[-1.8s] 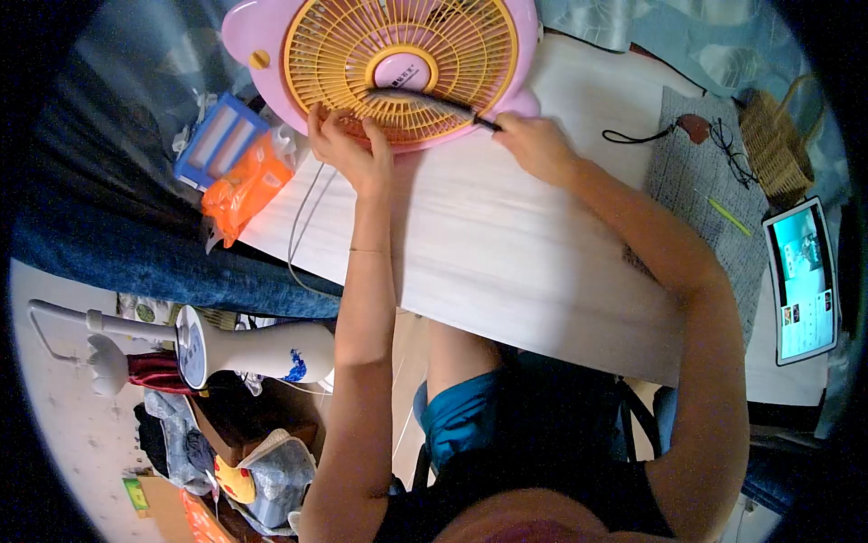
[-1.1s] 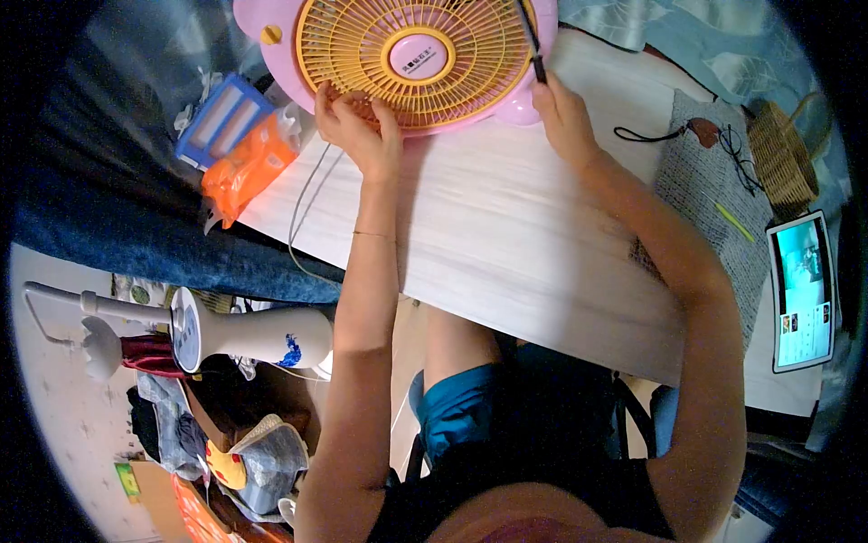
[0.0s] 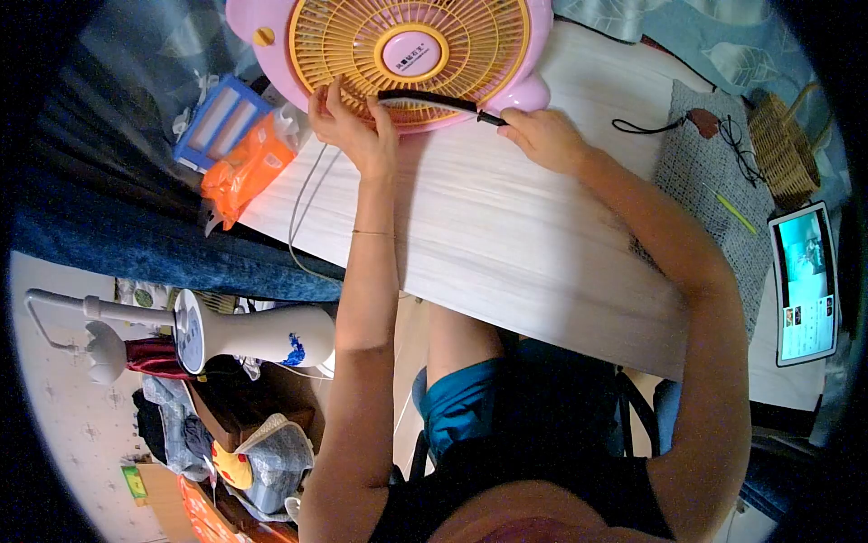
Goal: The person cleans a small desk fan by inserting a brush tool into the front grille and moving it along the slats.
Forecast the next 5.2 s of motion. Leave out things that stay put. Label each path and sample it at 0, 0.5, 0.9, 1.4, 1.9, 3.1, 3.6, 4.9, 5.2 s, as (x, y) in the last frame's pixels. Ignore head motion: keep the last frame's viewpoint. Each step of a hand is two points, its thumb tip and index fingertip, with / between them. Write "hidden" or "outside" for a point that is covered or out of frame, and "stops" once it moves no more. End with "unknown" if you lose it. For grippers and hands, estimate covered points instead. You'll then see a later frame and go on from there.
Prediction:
black curved cleaning brush: (448, 102) (456, 93) (511, 37) (496, 44) (493, 49) (497, 47) (450, 103) (457, 91) (511, 41)
right hand: (504, 128)/(512, 119) (509, 119)/(516, 114) (522, 87)/(523, 80) (523, 91)/(523, 78) (519, 95)/(521, 86) (520, 96)/(522, 86) (504, 128)/(510, 118) (506, 122)/(508, 110) (524, 93)/(526, 88)

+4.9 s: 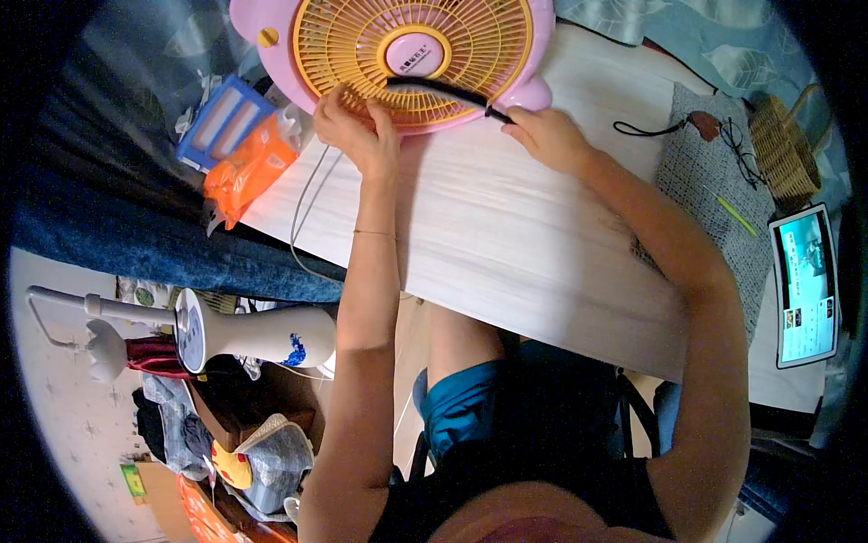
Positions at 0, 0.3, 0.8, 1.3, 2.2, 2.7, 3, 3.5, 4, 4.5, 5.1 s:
black curved cleaning brush: (460, 92) (514, 43) (523, 36) (519, 41) (478, 63) (475, 64) (511, 46) (525, 39) (504, 47) (460, 87) (471, 68)
right hand: (509, 124)/(511, 112) (527, 95)/(529, 90) (524, 96)/(526, 88) (524, 94)/(528, 92) (514, 111)/(515, 100) (510, 116)/(515, 108) (525, 98)/(523, 88) (530, 92)/(532, 88) (524, 98)/(523, 88) (507, 125)/(512, 116) (511, 115)/(513, 102)

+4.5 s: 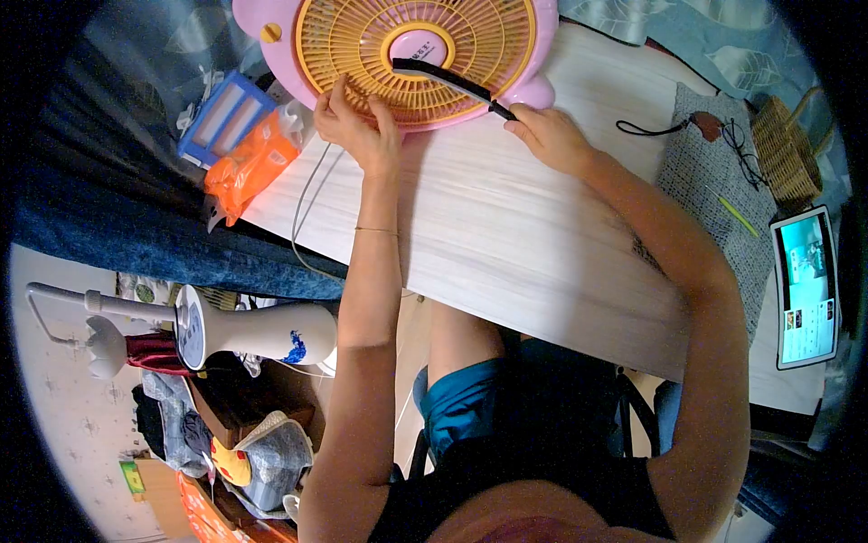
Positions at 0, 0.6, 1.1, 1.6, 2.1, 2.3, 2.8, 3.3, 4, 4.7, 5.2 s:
black curved cleaning brush: (462, 84) (474, 66) (479, 61) (484, 60) (521, 40) (493, 55) (514, 42) (528, 36) (509, 50) (482, 63) (515, 40)
left hand: (375, 97)/(345, 81) (375, 98)/(348, 80) (375, 98)/(345, 80) (375, 98)/(343, 81) (374, 101)/(351, 85) (375, 98)/(343, 77) (366, 95)/(347, 72) (360, 97)/(340, 76) (356, 97)/(340, 78) (359, 100)/(337, 78) (380, 112)/(354, 80)
right hand: (509, 123)/(515, 114) (513, 112)/(516, 100) (515, 114)/(516, 100) (519, 108)/(519, 100) (531, 91)/(530, 82) (520, 107)/(520, 97) (527, 93)/(526, 86) (528, 91)/(531, 89) (522, 99)/(524, 94) (512, 114)/(516, 109) (523, 96)/(528, 104)

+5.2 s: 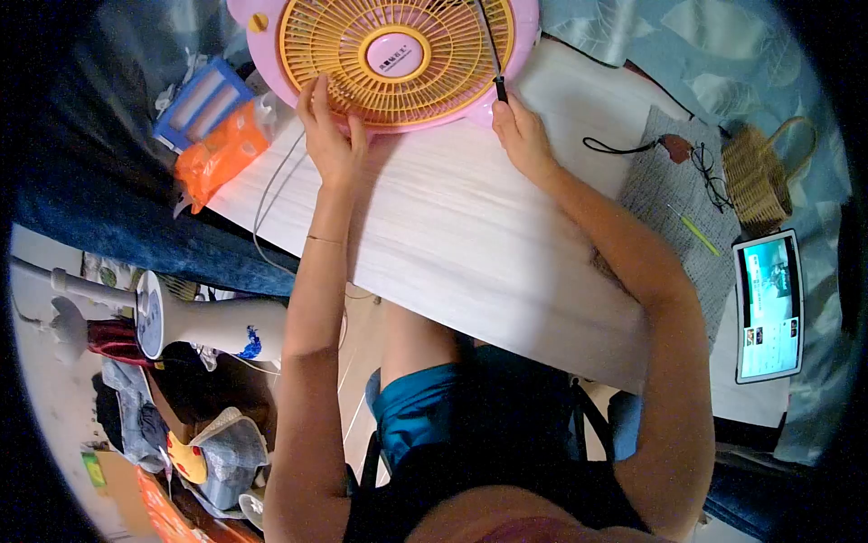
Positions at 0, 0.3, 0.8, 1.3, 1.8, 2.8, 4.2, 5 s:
black curved cleaning brush: (492, 52) (449, 73) (486, 54) (495, 54) (466, 65) (455, 71) (501, 59) (495, 62)
left hand: (351, 111)/(331, 76) (358, 121)/(343, 78) (349, 126)/(330, 86) (351, 127)/(328, 85) (353, 125)/(336, 91) stops
right hand: (493, 106)/(497, 114) (476, 124)/(485, 126) (488, 111)/(491, 120) (485, 115)/(491, 111) (485, 117)/(490, 114) (479, 128)/(483, 121) (498, 105)/(501, 106) (492, 109)/(497, 116)

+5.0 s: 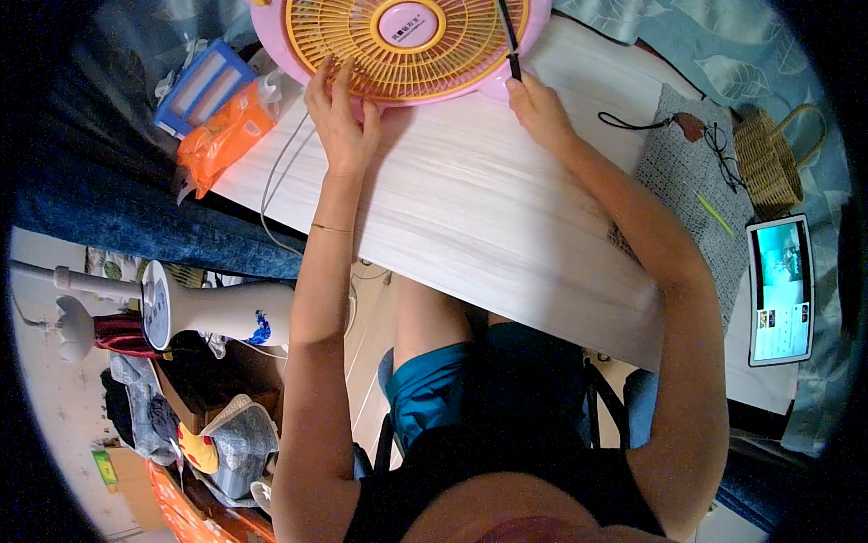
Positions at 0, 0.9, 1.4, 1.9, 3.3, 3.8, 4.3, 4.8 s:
black curved cleaning brush: (510, 34) (509, 34) (525, 30) (468, 45) (462, 50) (468, 45) (483, 43) (517, 33)
right hand: (508, 80)/(512, 89) (505, 85)/(508, 85) (513, 75)/(516, 73) (491, 101)/(498, 94) (496, 94)/(501, 89) (492, 99)/(500, 94) (499, 92)/(504, 90) (513, 77)/(515, 80)

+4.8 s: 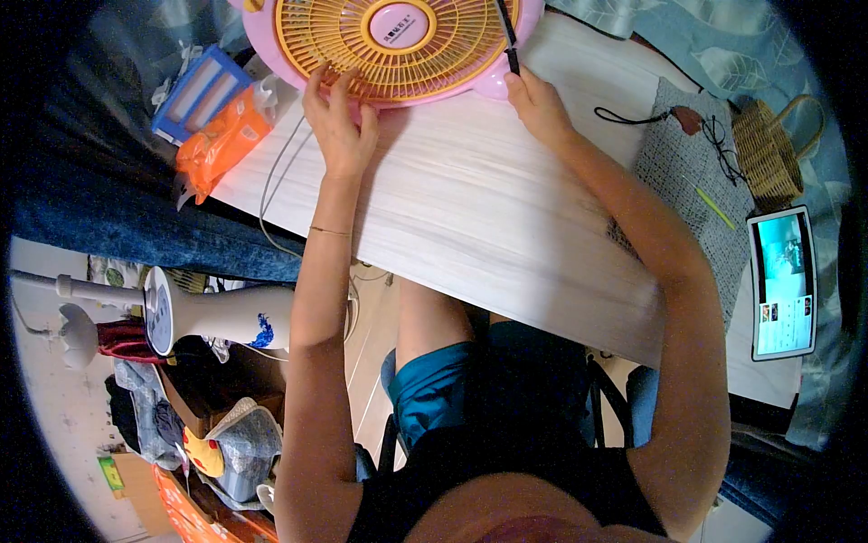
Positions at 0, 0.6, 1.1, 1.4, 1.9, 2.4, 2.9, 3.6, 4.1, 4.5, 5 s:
black curved cleaning brush: (509, 30) (520, 26) (461, 42) (497, 28) (512, 22) (493, 32) (458, 42) (459, 43) (494, 26) (434, 69) (495, 29)
right hand: (507, 74)/(509, 78) (510, 71)/(512, 76) (490, 92)/(496, 90) (500, 82)/(501, 86) (503, 76)/(508, 77) (500, 81)/(503, 79) (486, 98)/(491, 91) (488, 94)/(492, 89) (500, 82)/(504, 95) (485, 103)/(489, 99) (497, 89)/(497, 92)

